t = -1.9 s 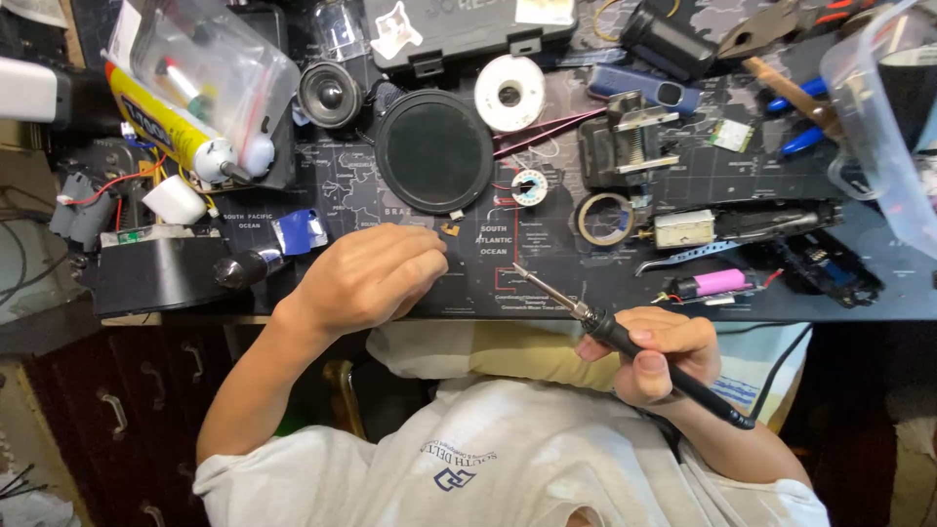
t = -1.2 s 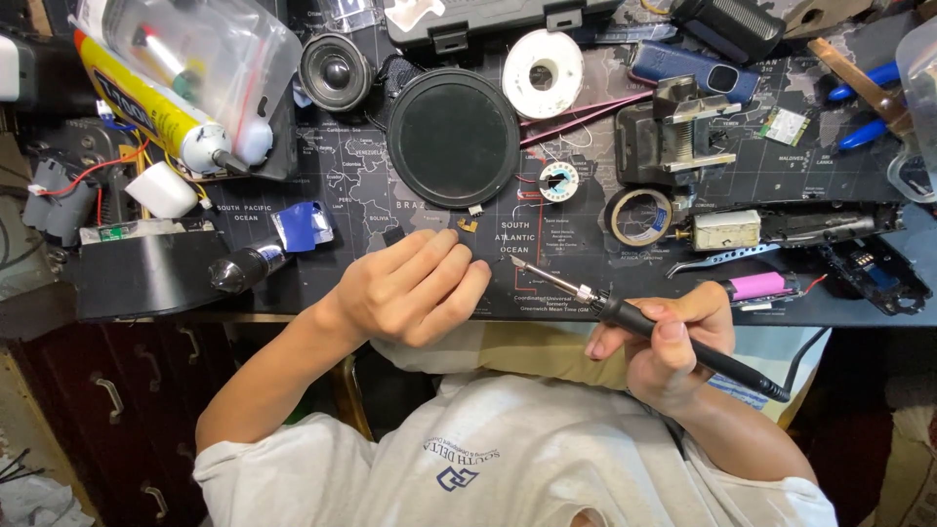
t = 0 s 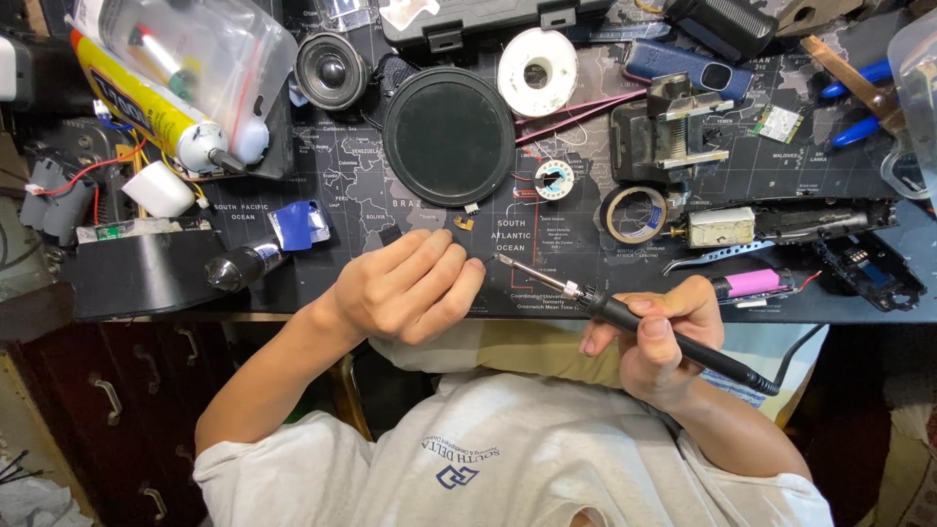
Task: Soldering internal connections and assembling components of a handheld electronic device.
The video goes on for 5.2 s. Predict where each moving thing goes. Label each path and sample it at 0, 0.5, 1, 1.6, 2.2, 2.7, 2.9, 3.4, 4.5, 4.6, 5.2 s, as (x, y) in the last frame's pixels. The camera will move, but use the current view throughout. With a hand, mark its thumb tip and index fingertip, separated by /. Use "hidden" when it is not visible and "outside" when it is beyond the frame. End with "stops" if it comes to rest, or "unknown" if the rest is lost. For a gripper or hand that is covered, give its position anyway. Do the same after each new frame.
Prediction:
black soldering iron: (621, 315) (617, 317) (612, 320) (606, 319) (605, 322) (606, 321) (616, 323) (853, 405) hidden hidden (908, 365)
left hand: (465, 285)/(477, 266) (461, 287)/(480, 266) (463, 288)/(482, 265) (470, 276)/(479, 262) (471, 276)/(480, 264) (476, 273)/(480, 262) (475, 276)/(478, 267) (494, 328)/(494, 317) (668, 345)/(668, 339) (695, 344)/(692, 338) (735, 352)/(719, 345)
right hand: (657, 313)/(634, 310) (648, 319)/(632, 313) (638, 327)/(625, 318) (626, 331)/(614, 324) (625, 334)/(616, 323) (625, 335)/(620, 322) (635, 335)/(623, 328) (921, 439)/(890, 419) outside outside (838, 374)/(856, 392)

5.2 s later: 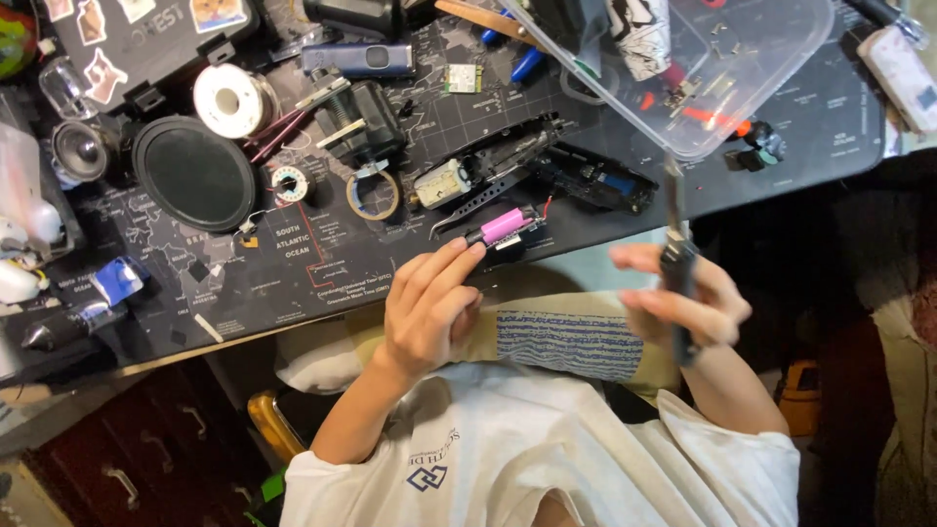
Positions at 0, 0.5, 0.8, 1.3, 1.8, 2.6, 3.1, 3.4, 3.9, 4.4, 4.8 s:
black soldering iron: (678, 263) (617, 233) (582, 210) (553, 228) (571, 266) (614, 269) (552, 257) (469, 242) (578, 210) (615, 224) (579, 239)
circuit board with pink battery: (501, 228) (516, 215) (517, 215) (504, 231) (502, 242) (501, 253) (490, 249) (452, 244) (504, 251) (527, 251) (523, 250)
left hand: (481, 295)/(478, 292) (503, 241)/(499, 242) (499, 230)/(497, 231) (489, 243)/(487, 245) (489, 275)/(487, 270) (505, 289)/(496, 265) (390, 327)/(387, 328) (353, 336)/(351, 329) (426, 301)/(416, 288) (462, 280)/(461, 282) (472, 271)/(471, 271)
right hand: (626, 290)/(640, 302) (553, 250)/(591, 264) (543, 226)/(560, 239) (525, 244)/(531, 268) (512, 279)/(544, 307) (535, 299)/(598, 319) (506, 293)/(520, 304) (469, 272)/(453, 278) (488, 251)/(560, 241) (519, 243)/(576, 255) (527, 269)/(556, 285)

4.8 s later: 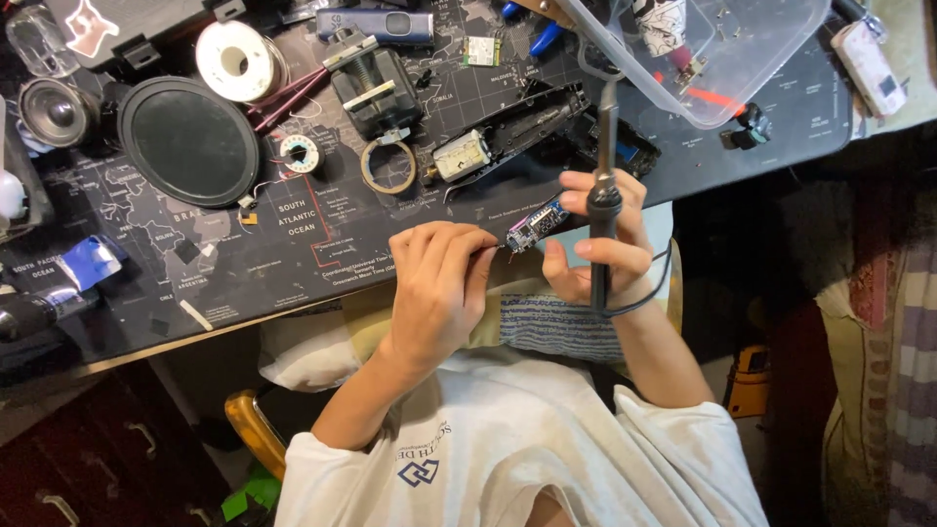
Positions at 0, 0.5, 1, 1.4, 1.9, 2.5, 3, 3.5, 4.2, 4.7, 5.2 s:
black soldering iron: (605, 205) (569, 219) (572, 219) (598, 219) (638, 207) (622, 254) (630, 256) (629, 251) (626, 219) (568, 217) (603, 217)
circuit board with pink battery: (539, 222) (530, 223) (533, 220) (537, 216) (540, 211) (545, 205) (542, 206) (540, 207) (543, 208) (527, 216) (541, 222)
left hand: (491, 243)/(491, 242) (482, 226)/(485, 232) (492, 213)/(495, 213) (490, 215)/(495, 216) (480, 213)/(487, 215) (481, 212)/(487, 213) (479, 212)/(488, 215) (473, 211)/(486, 217) (493, 239)/(491, 235) (493, 230)/(489, 242) (499, 225)/(494, 243)
right hand: (549, 238)/(584, 250) (536, 235)/(547, 255) (529, 241)/(552, 251) (552, 277)/(576, 262) (666, 231)/(679, 210) (650, 284)/(653, 266) (653, 266)/(659, 261) (649, 254)/(654, 256) (623, 258)/(627, 247) (534, 234)/(550, 246) (557, 246)/(583, 246)

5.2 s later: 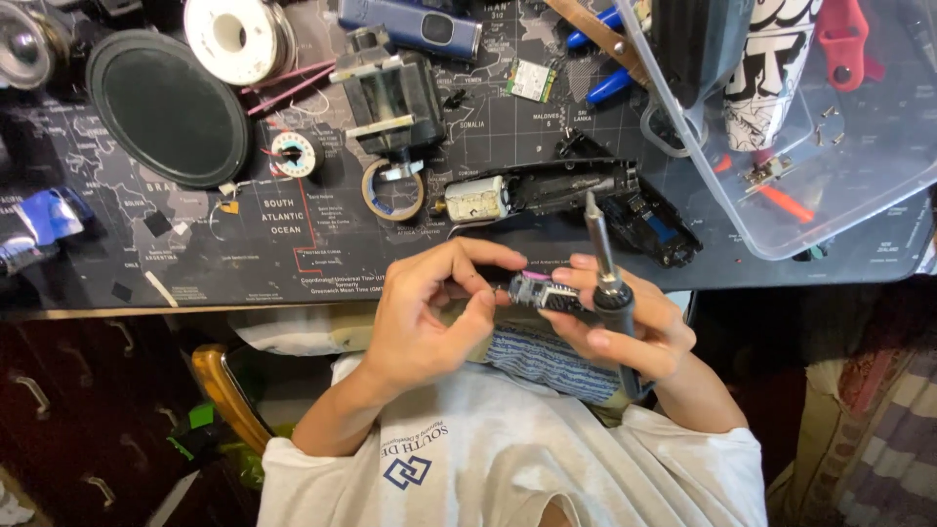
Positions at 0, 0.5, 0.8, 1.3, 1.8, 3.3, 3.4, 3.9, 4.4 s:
black soldering iron: (613, 302) (608, 294) (602, 297) (555, 297) (562, 309) (683, 309) (683, 309) (671, 315) (672, 311)
circuit board with pink battery: (545, 293) (546, 287) (549, 289) (521, 283) (524, 288) (567, 281) stops
left hand: (496, 291)/(486, 307) (513, 292)/(504, 308) (517, 294)/(502, 304) (516, 297)/(504, 304) (522, 301)/(514, 303) (525, 276)/(505, 280) (524, 279)/(505, 282) stops
right hand: (556, 309)/(582, 335) (557, 300)/(578, 326) (550, 301)/(574, 322) (528, 309)/(542, 339) (524, 321)/(544, 346) (728, 334)/(715, 315) (725, 333)/(712, 317) (695, 328)/(697, 321) (699, 323)/(696, 319)

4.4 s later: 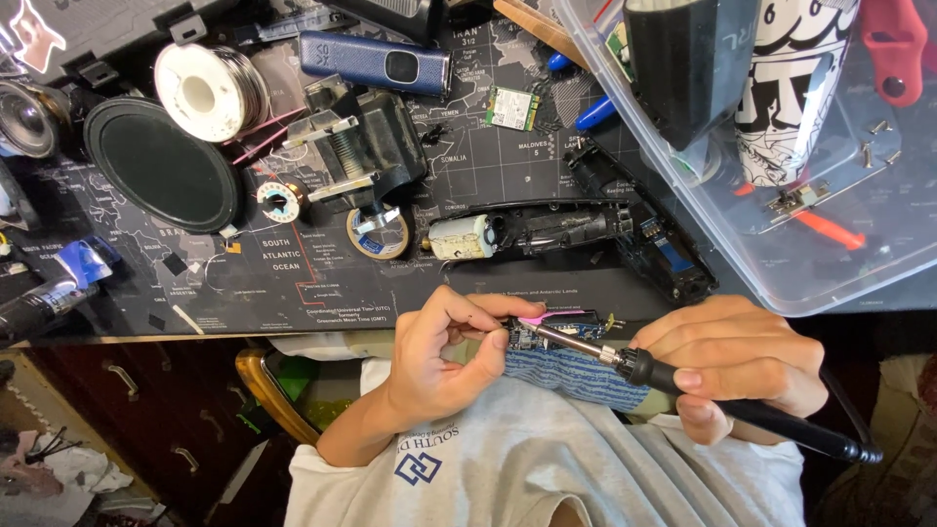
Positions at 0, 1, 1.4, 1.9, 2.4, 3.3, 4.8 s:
black soldering iron: (662, 376) (661, 381) (658, 380) (657, 380) (659, 380) (713, 369) (653, 374)
right hand: (690, 395)/(689, 387) (692, 401)/(687, 392) (689, 396)/(691, 392) (690, 399)/(689, 392) (691, 395)/(693, 393) (773, 363)/(770, 358) (692, 389)/(701, 381)

